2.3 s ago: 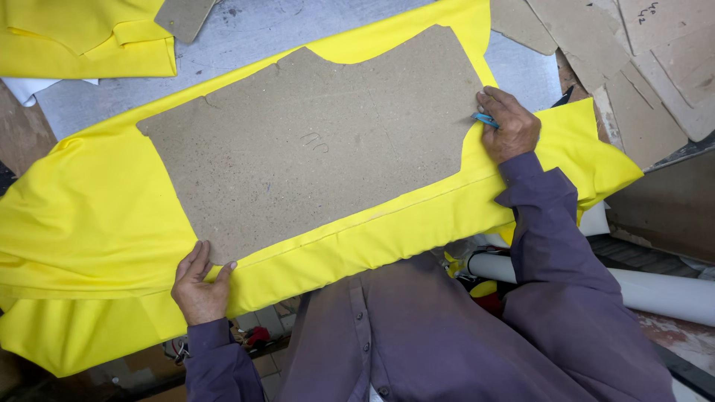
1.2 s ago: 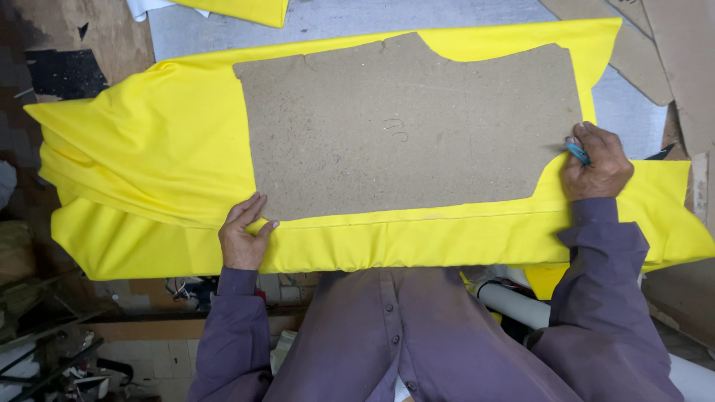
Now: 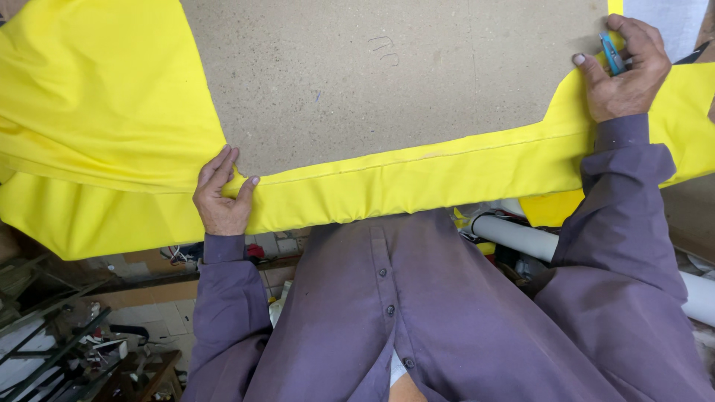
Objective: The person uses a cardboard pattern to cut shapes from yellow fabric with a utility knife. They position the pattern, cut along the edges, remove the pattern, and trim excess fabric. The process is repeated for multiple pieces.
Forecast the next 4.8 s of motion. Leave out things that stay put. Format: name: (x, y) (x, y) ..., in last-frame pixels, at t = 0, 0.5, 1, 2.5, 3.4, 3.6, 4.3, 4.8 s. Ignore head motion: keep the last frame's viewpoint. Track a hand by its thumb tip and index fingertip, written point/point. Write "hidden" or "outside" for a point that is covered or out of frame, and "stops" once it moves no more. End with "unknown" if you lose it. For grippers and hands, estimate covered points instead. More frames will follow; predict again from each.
blue utility knife: (611, 54) (610, 50) (540, 75) (399, 166) (396, 158) (394, 157) (482, 149) (596, 134)
large yellow fabric sheet: (335, 190) (335, 190) (335, 190) (335, 190) (335, 190) (335, 190) (364, 197) (410, 187)
left hand: (255, 180)/(236, 150) (255, 180)/(236, 149) (216, 181)/(207, 174) (256, 180)/(250, 154) (322, 194)/(311, 164) (318, 190)/(312, 157) (301, 199)/(320, 161) (301, 205)/(320, 162)
right hand: (586, 65)/(609, 31) (583, 67)/(602, 36) (511, 99)/(507, 84) (361, 175)/(342, 160) (346, 168)/(327, 162) (344, 172)/(327, 164) (434, 163)/(417, 147) (539, 151)/(524, 134)

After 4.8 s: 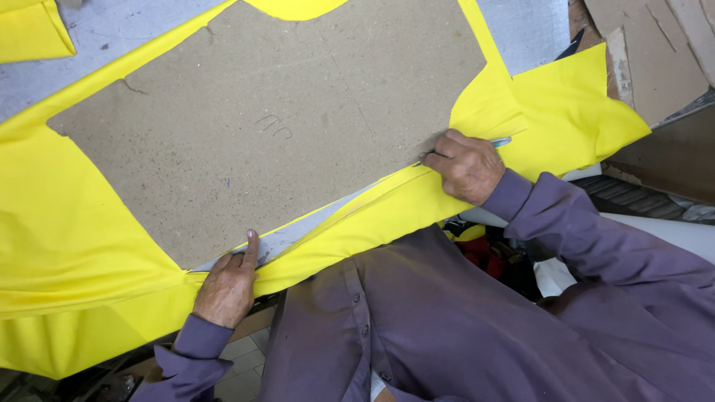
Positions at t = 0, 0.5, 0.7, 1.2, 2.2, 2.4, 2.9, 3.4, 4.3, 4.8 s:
blue utility knife: (492, 144) (554, 131) (540, 100) outside outside outside outside (469, 33) (466, 98) (460, 99)
large yellow fabric sheet: (335, 237) (321, 240) (322, 225) stops
left hand: (243, 277)/(248, 232) (260, 275)/(256, 223) (301, 213)/(302, 168) (434, 51)/outside (437, 56)/outside (438, 57)/outside (438, 59)/outside (434, 66)/outside (414, 128)/(467, 64) (410, 129)/(476, 62)
right hand: (447, 170)/(427, 159) (498, 146)/(478, 134) (516, 125)/(513, 109) outside outside outside outside (474, 57)/(468, 32) (461, 96)/(487, 77) (461, 92)/(483, 76)

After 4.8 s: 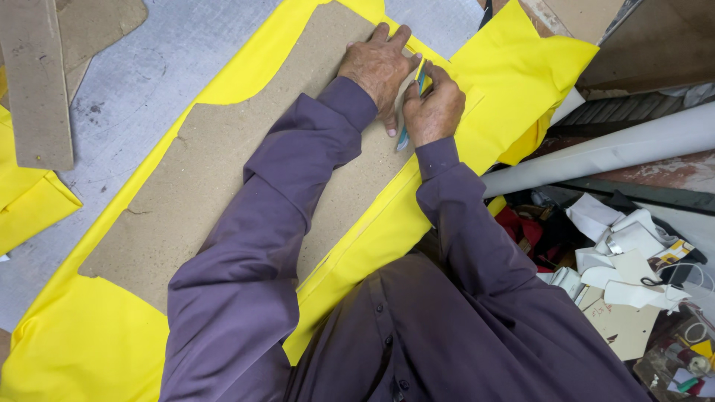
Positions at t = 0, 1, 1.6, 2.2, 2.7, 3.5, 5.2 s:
blue utility knife: (416, 92) (437, 155) (449, 146) (284, 132) (96, 235) (145, 166) (72, 187)
left hand: (385, 136)/(415, 56) (388, 132)/(416, 50) (389, 130)/(387, 67) (156, 233)/(107, 242) (157, 230)/(96, 248) (155, 226)/(96, 253) (141, 239)/(94, 250)
right hand: (414, 85)/(427, 64) (433, 163)/(428, 139) (455, 153)/(439, 135) (292, 137)/(273, 128) (95, 235)/(74, 241) (125, 206)/(104, 208) (119, 214)/(102, 201)

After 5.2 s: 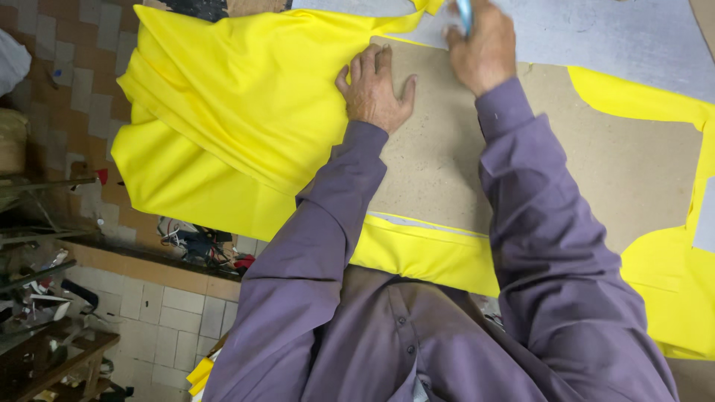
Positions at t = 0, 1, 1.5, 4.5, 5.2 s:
blue utility knife: (464, 13) (371, 67) (370, 62) (325, 235) (356, 88)
large yellow fabric sheet: (257, 128) (290, 136) (297, 138) (287, 143) (290, 140)
left hand: (413, 82)/(386, 49) (350, 54)/outside (353, 60)/(397, 51) (331, 40)/(352, 36) (356, 30)/(351, 1)
right hand: (445, 57)/(450, 40) (367, 78)/(376, 50) (365, 66)/(374, 42) (318, 237)/(329, 216) (351, 97)/(361, 65)

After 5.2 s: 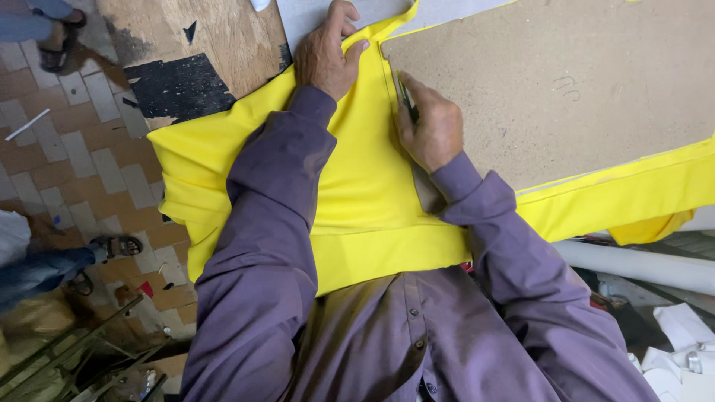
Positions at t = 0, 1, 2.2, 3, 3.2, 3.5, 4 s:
blue utility knife: (406, 98) (398, 66) (400, 26) (401, 103) (389, 87) (395, 113) (418, 127)
large yellow fabric sheet: (357, 179) (360, 158) (356, 152) (351, 167) (351, 165) (351, 164) (351, 180)
left hand: (365, 41)/(352, 16) (359, 28)/(338, 23) (352, 28)/(336, 27) (362, 70)/(360, 27) (365, 70)/(361, 26) (358, 72)/(374, 43) (378, 118)/(375, 102)
right hand: (402, 109)/(402, 74) (397, 78)/(390, 53) (417, 28)/(403, 23) (399, 108)/(399, 82) (390, 91)/(386, 68) (393, 111)/(390, 91) (416, 134)/(419, 115)

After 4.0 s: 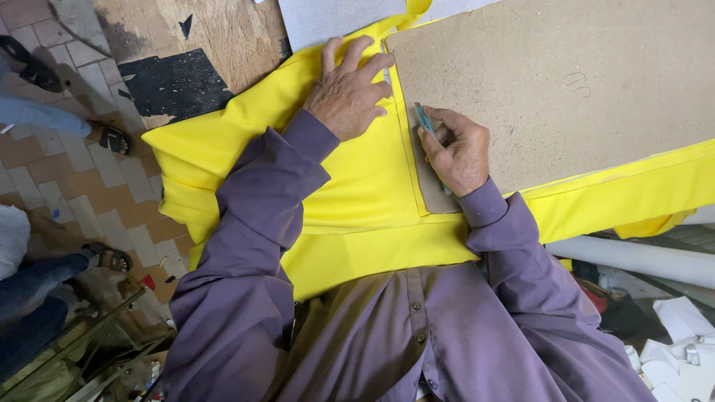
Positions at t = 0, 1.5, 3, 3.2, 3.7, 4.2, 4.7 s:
blue utility knife: (426, 123) (443, 227) (470, 202) (521, 178) (611, 50) (565, 3) (600, 43)
large yellow fabric sheet: (357, 179) (281, 155) (295, 166) (303, 175) stops
left hand: (384, 113)/(382, 97) (385, 186)/(392, 176) (392, 237)/(391, 228) (386, 221)/(387, 209) (489, 78)/(488, 61) (534, 50)/outside (535, 50)/outside
right hand: (424, 130)/(427, 110) (464, 234)/(443, 219) (478, 207)/(467, 193) (529, 185)/(521, 170) (608, 55)/(613, 38) (565, 7)/outside (557, 16)/outside

